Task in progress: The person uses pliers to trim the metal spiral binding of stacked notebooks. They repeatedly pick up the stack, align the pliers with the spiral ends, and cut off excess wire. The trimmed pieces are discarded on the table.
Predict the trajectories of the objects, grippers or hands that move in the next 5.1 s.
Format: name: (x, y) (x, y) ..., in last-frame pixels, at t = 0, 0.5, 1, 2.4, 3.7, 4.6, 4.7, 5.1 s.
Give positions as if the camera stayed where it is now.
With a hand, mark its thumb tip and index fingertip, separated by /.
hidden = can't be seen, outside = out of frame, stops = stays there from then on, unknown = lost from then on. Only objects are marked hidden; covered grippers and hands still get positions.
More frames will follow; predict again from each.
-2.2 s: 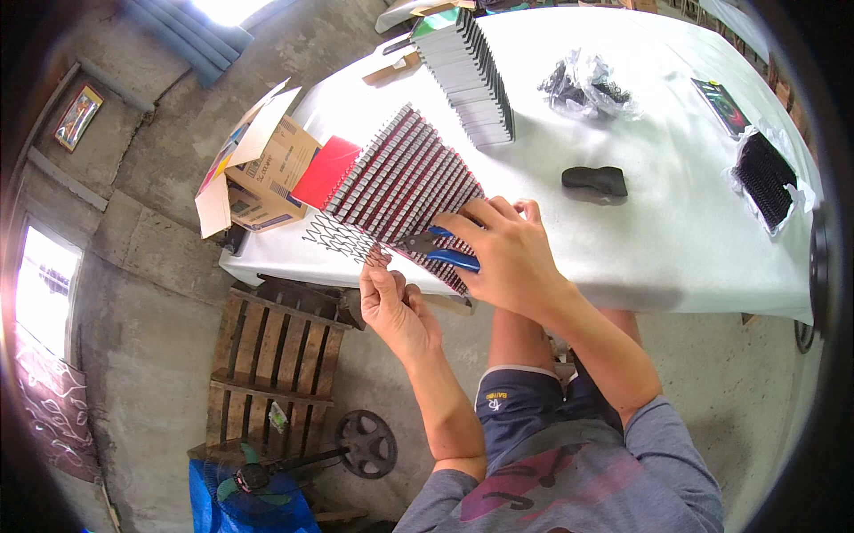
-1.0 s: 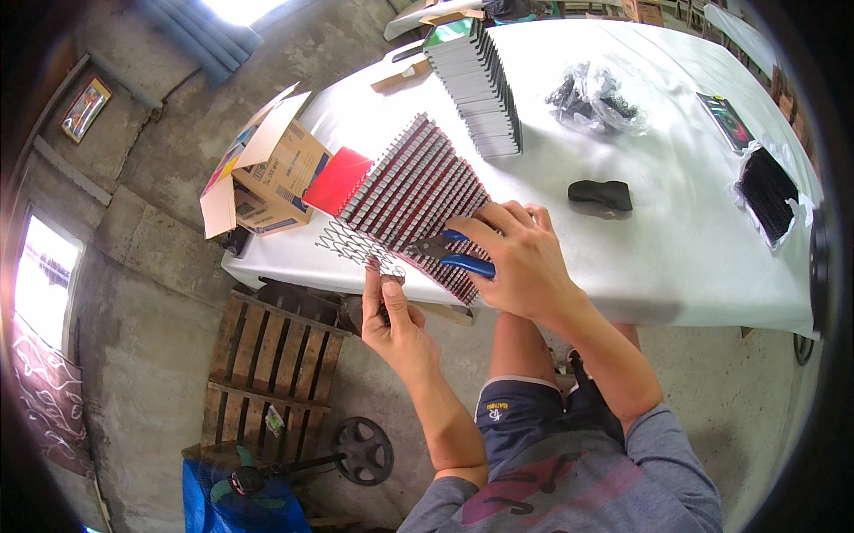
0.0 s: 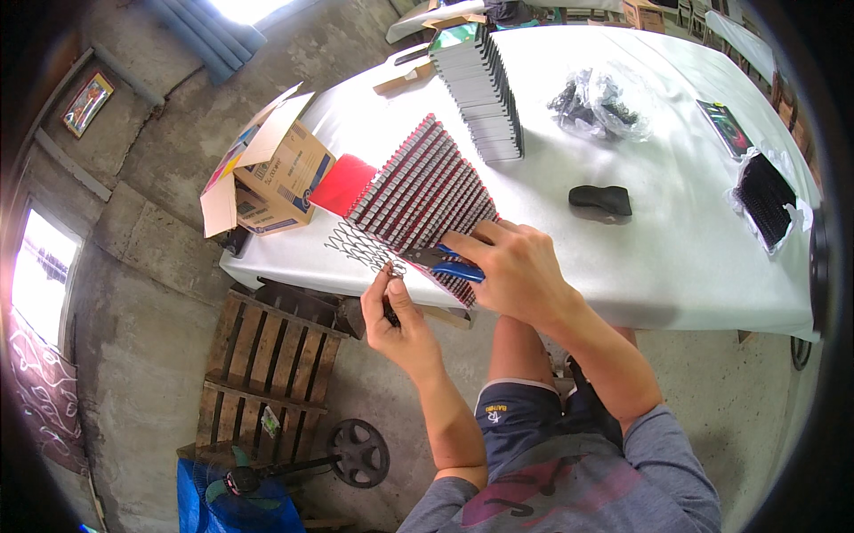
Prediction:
blue-handled cutting pliers: (440, 260) (519, 242) (692, 248) (463, 244) (437, 248) (437, 248) (437, 248) (452, 228)
bunch of black wire offcuts: (391, 300) (473, 318) (605, 154) hidden hidden hidden hidden hidden
bunch of black wire offcuts: hidden hidden hidden hidden (384, 264) (385, 263) (382, 267) (383, 303)
left hand: (390, 279)/(381, 265) (459, 298)/(479, 287) (591, 125)/(607, 126) (375, 259)/(380, 250) (380, 268)/(376, 256) (381, 265)/(377, 255) (375, 270)/(372, 260) (350, 299)/(354, 278)
right hand: (466, 271)/(452, 240) (536, 258)/(528, 221) (684, 259)/(695, 236) (490, 264)/(470, 219) (462, 262)/(447, 219) (468, 260)/(449, 232) (470, 260)/(451, 230) (479, 248)/(457, 203)

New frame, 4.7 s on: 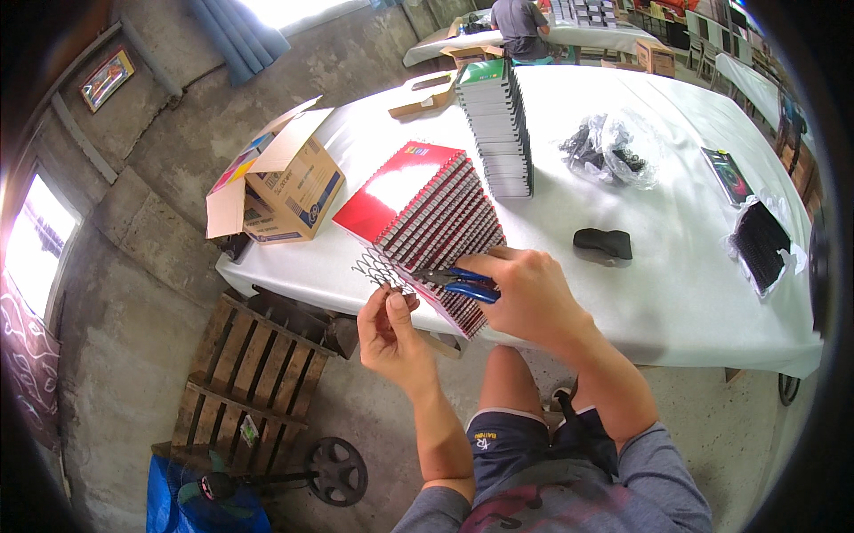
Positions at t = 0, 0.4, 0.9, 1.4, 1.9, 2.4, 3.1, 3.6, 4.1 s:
blue-handled cutting pliers: (451, 280) (469, 262) (446, 268) (449, 272) (446, 262) (434, 264) (441, 261) (433, 262) (440, 262)
bunch of black wire offcuts: (396, 293) (390, 328) (382, 276) (382, 299) (382, 319) (370, 267) (366, 269) (371, 269) hidden
left hand: (390, 296)/(386, 286) (356, 321)/(364, 301) (390, 270)/(398, 281) (390, 274)/(400, 286) (358, 300)/(366, 290) (376, 266)/(388, 274) (379, 266)/(384, 271) (381, 268)/(385, 273) (361, 299)/(385, 302)
right hand: (482, 294)/(466, 264) (492, 284)/(477, 239) (469, 285)/(459, 242) (469, 286)/(460, 254) (467, 280)/(461, 235) (451, 285)/(451, 241) (471, 276)/(453, 233) (466, 281)/(449, 242) (464, 281)/(457, 244)

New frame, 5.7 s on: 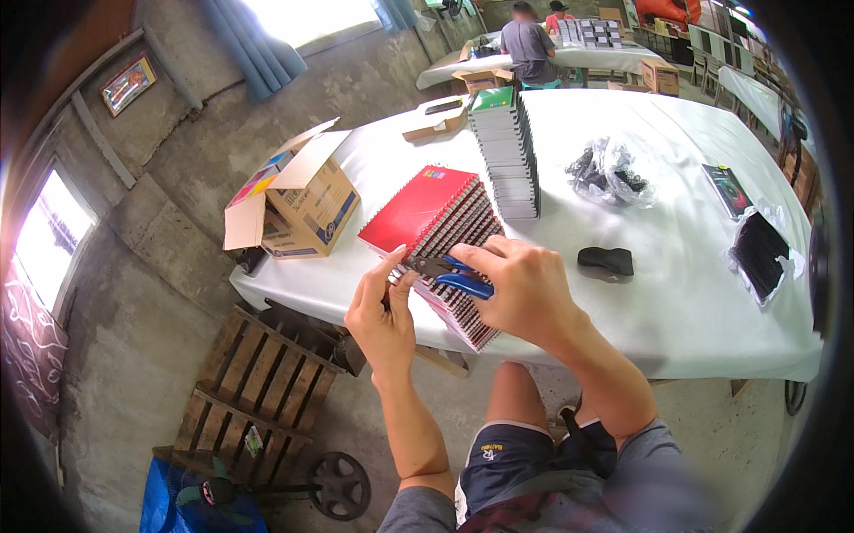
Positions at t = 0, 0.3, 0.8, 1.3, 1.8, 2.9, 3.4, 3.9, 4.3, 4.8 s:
blue-handled cutting pliers: (447, 272) (479, 264) (696, 309) (684, 310) (693, 305) (460, 270) (456, 285) (470, 278) (455, 277) (453, 294)
bunch of black wire offcuts: (392, 282) (482, 295) (588, 309) hidden hidden hidden hidden hidden hidden hidden
left hand: (407, 267)/(397, 248) (346, 298)/(352, 280) (575, 284)/(592, 287) (677, 180)/(649, 139) (712, 413)/(735, 366) (405, 246)/(411, 222) (407, 250)/(411, 223) (406, 269)/(406, 225) (400, 264)/(404, 224) (412, 269)/(405, 226)
right hand: (466, 287)/(461, 252) (498, 282)/(484, 242) (689, 322)/(700, 300) (682, 329)/(696, 300) (691, 321)/(701, 293) (457, 298)/(449, 254) (452, 307)/(447, 265) (465, 303)/(461, 255) (457, 301)/(448, 263) (463, 297)/(453, 294)

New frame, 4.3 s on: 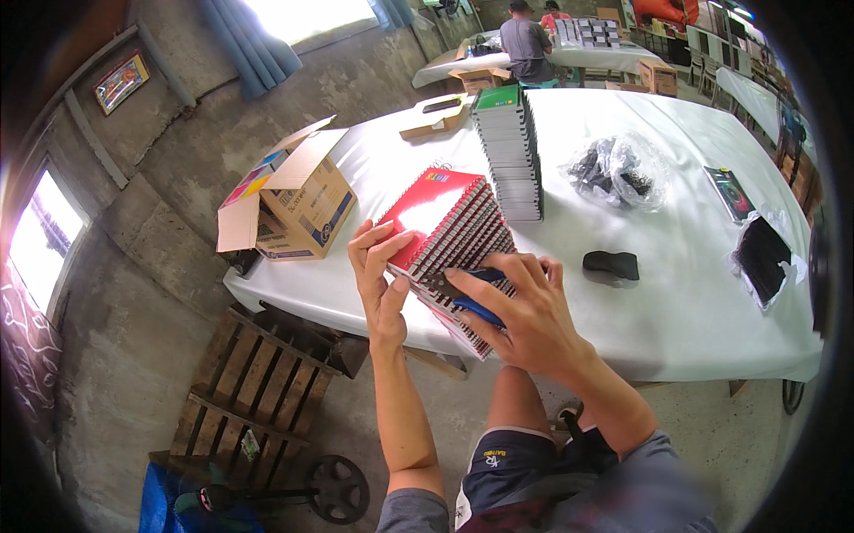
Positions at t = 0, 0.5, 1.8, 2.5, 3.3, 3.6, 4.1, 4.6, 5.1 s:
blue-handled cutting pliers: (464, 292) (462, 310) (473, 314) (467, 310) (473, 314) (472, 321) (476, 320) stops
left hand: (406, 278)/(408, 234) (419, 284)/(410, 237) (406, 282)/(400, 236) (404, 284)/(394, 238) (402, 282)/(393, 236) (404, 284)/(395, 237) (402, 282)/(392, 235) (406, 288)/(396, 240) (401, 283)/(388, 235)
right hand: (466, 316)/(457, 278) (474, 314)/(462, 309) (470, 331)/(474, 292) (470, 329)/(467, 314) (470, 334)/(473, 300) (473, 334)/(470, 326) (474, 336)/(476, 302) (477, 337)/(473, 332) (477, 342)/(480, 305)

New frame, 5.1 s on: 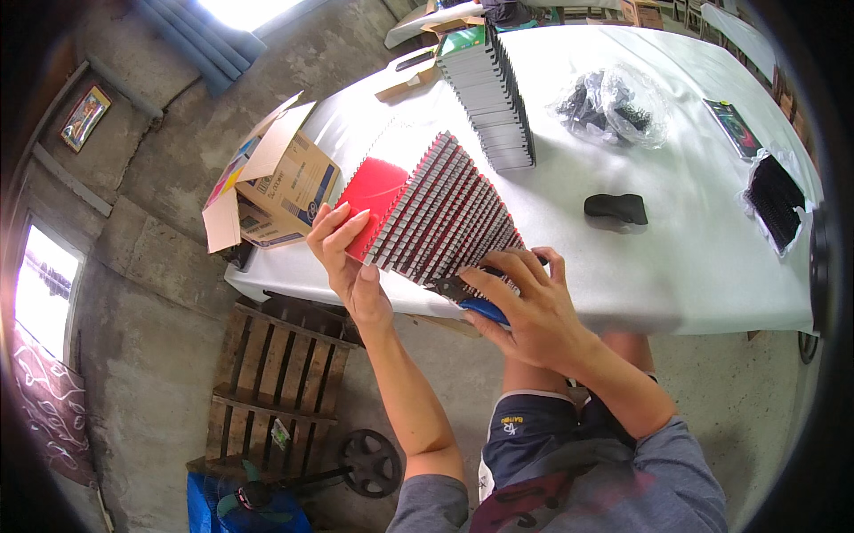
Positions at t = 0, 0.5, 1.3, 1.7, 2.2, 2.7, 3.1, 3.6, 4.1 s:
blue-handled cutting pliers: (470, 294) (470, 307) (472, 297) (467, 304) (470, 300) (466, 297) (477, 301) (478, 304) (490, 302)
left hand: (372, 265)/(355, 212) (373, 267)/(357, 213) (367, 265)/(352, 211) (366, 266)/(352, 213) (362, 263)/(347, 213) (358, 262)/(344, 212) stops
right hand: (471, 315)/(469, 275) (466, 326)/(462, 305) (468, 317)/(468, 285) (472, 313)/(467, 306) (470, 319)/(471, 292) (468, 314)/(467, 302) (474, 320)/(475, 286) (475, 323)/(474, 297) (486, 317)/(486, 285)

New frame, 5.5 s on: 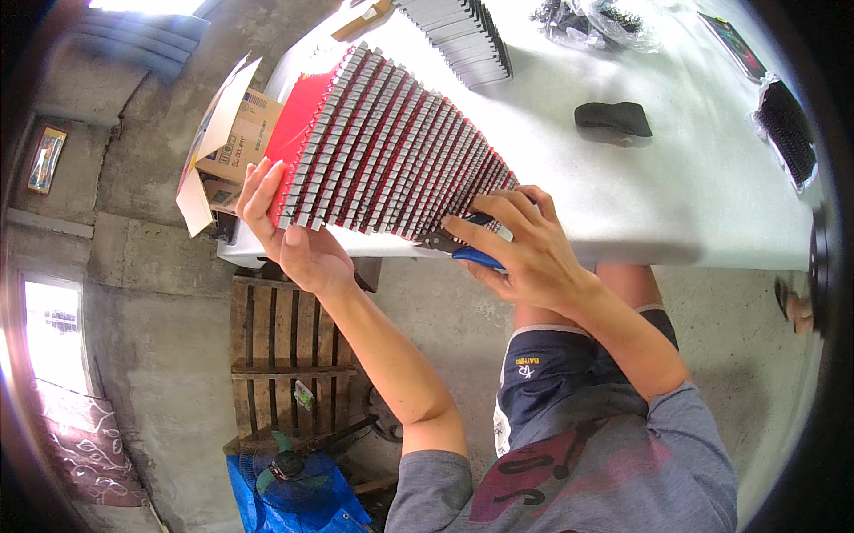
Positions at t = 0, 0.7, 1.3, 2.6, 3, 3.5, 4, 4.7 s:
blue-handled cutting pliers: (464, 245) (475, 245) (466, 251) (470, 250) (478, 251) (469, 256) (464, 268) (471, 264)
left hand: (287, 226)/(274, 167) (281, 225)/(268, 165) (274, 225)/(267, 164) (278, 224)/(261, 165) (279, 225)/(261, 165) (275, 224)/(258, 166) (273, 224)/(258, 164) (272, 224)/(252, 168)
right hand: (469, 264)/(452, 228) (473, 266)/(466, 229) (467, 269)/(459, 239) (471, 267)/(469, 258) (483, 271)/(473, 234) (474, 276)/(466, 243) (460, 284)/(456, 257) (471, 282)/(470, 251)

